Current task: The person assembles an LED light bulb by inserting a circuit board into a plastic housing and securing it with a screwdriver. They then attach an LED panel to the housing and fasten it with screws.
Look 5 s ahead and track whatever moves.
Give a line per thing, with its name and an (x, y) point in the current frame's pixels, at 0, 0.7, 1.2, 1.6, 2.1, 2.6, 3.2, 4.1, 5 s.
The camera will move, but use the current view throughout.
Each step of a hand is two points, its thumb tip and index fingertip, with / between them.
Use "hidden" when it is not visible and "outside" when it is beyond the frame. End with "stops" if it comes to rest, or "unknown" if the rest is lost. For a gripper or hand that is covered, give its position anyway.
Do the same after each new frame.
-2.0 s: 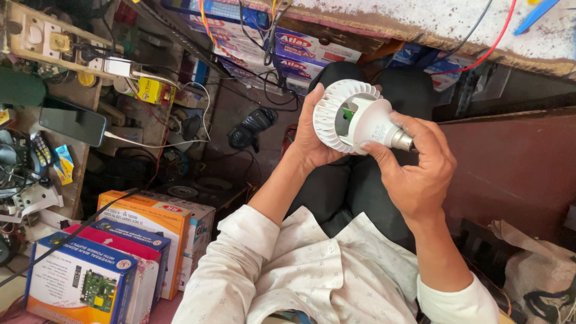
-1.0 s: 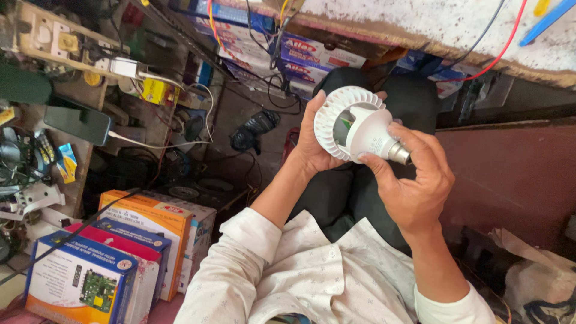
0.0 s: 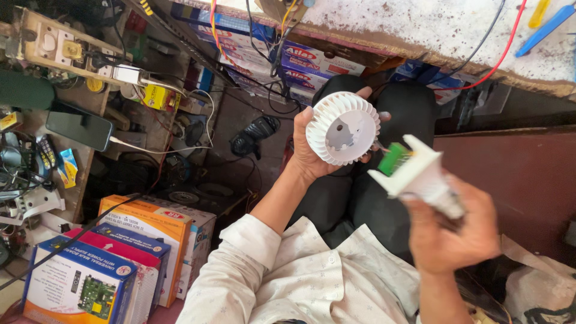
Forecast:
white bulb base with metal cap and green circuit board: (418, 175) (441, 166) (431, 165) (428, 165) (428, 165) (426, 165) (428, 166) stops
left hand: (303, 107)/(368, 91) (302, 111)/(365, 94) (299, 113)/(367, 96) (299, 108)/(369, 92) (305, 99)/(367, 93) (305, 98)/(367, 95) (310, 98)/(373, 94) (313, 100)/(375, 97) (311, 105)/(374, 96)
right hand: (410, 194)/(446, 181) (455, 180)/(459, 161) (443, 176)/(447, 162) (442, 179)/(444, 160) (445, 181)/(447, 161) (442, 177)/(444, 160) (433, 182)/(446, 158) (437, 181)/(444, 158) (443, 184)/(444, 156)

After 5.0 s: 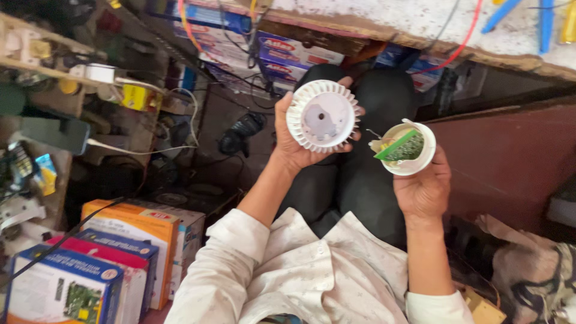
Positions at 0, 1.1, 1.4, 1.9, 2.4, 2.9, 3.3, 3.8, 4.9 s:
white bulb base with metal cap and green circuit board: (407, 148) (411, 155) (393, 146) (366, 150) (351, 146) (371, 141) (361, 134) (366, 136) (350, 130)
left hand: (287, 89)/(350, 78) (287, 91)/(350, 76) (287, 93)/(346, 79) (286, 102)/(344, 77) (287, 105)/(346, 79) (285, 103)/(343, 74) (289, 105)/(343, 76) (292, 111)/(343, 73) (293, 108)/(344, 74)
right hand: (421, 162)/(422, 135) (427, 170)/(419, 141) (414, 157)/(420, 140) (363, 167)/(396, 148) (345, 164)/(380, 145) (383, 138)/(398, 141) (371, 130)/(385, 128) (378, 139)/(391, 140) (345, 128)/(372, 130)

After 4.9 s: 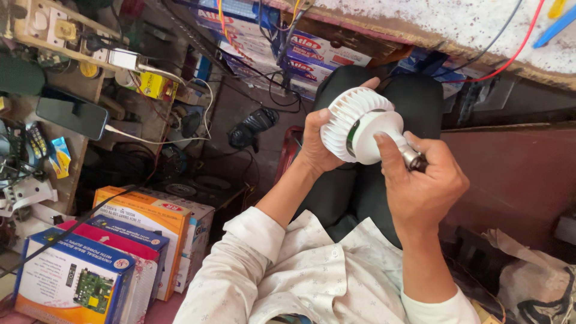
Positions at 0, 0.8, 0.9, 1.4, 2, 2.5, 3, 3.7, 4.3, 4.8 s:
white ribbed round bulb housing: (355, 121) (352, 120) (352, 120) (355, 118) (356, 118) (357, 120) (356, 124) (367, 129) (388, 132) (389, 125)
white bulb base with metal cap and green circuit board: (383, 139) (376, 133) (375, 132) (378, 134) (378, 134) (380, 132) (381, 139) (394, 148) (411, 150) (415, 143)
left hand: (325, 111)/(376, 80) (320, 103)/(376, 88) (320, 102)/(376, 88) (319, 100)/(375, 92) (320, 95)/(376, 94) (322, 100)/(375, 96) (327, 110)/(376, 92) (350, 125)/(380, 96) (378, 133)/(388, 100) (372, 109)/(390, 102)
right hand: (380, 136)/(406, 140) (365, 143)/(396, 129) (364, 143)/(395, 128) (371, 145)/(397, 130) (373, 144)/(399, 130) (368, 139)/(396, 126) (367, 148)/(394, 131) (377, 155)/(400, 136) (402, 153)/(411, 129) (413, 137)/(420, 120)

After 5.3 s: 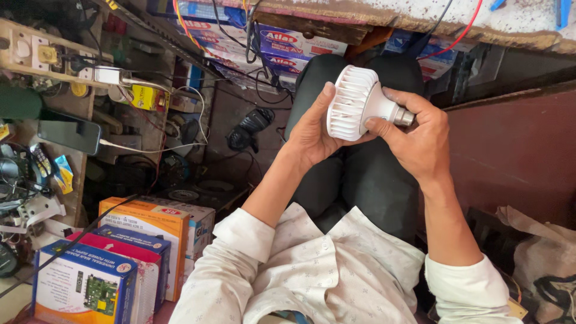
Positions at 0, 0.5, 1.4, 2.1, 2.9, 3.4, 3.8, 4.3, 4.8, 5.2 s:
white ribbed round bulb housing: (351, 103) (358, 106) (355, 112) (356, 117) (361, 116) (356, 119) (355, 119) (356, 120) (361, 120) (360, 131)
left hand: (324, 84)/(360, 85) (353, 107)/(350, 74) (375, 150)/(346, 74) (352, 115)/(342, 88) (359, 114)/(346, 90) (353, 116)/(345, 89) (353, 116)/(343, 88) (353, 117)/(345, 86) (359, 116)/(354, 87) (357, 122)/(350, 91)
right hand: (367, 121)/(382, 91) (369, 129)/(381, 104) (367, 121)/(364, 109) (371, 118)/(370, 103) (375, 112)/(370, 106) (367, 115)/(365, 104) (367, 119)/(364, 100) (367, 122)/(366, 107) (401, 36)/(404, 54) outside

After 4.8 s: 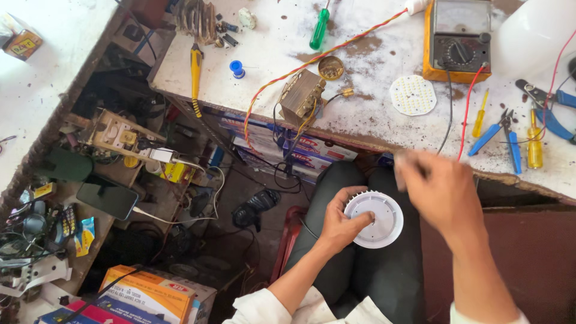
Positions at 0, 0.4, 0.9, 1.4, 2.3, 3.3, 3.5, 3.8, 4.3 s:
right hand: (405, 165)/(407, 176) (360, 82)/(357, 79) unknown

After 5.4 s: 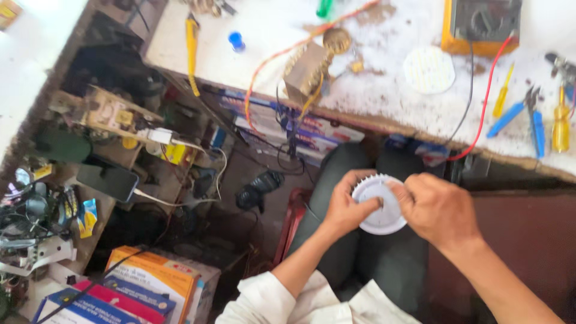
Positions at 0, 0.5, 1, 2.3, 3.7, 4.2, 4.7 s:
white ribbed round bulb housing: (380, 204) (380, 205) (379, 196) stops
left hand: (379, 201)/(374, 175) (378, 202)/(371, 178) (376, 197)/(370, 168) (379, 196)/(372, 166) (375, 192)/(366, 167) stops
right hand: (393, 180)/(413, 193) (355, 59)/(361, 56) (410, 120)/(409, 122) (371, 192)/(376, 186) unknown

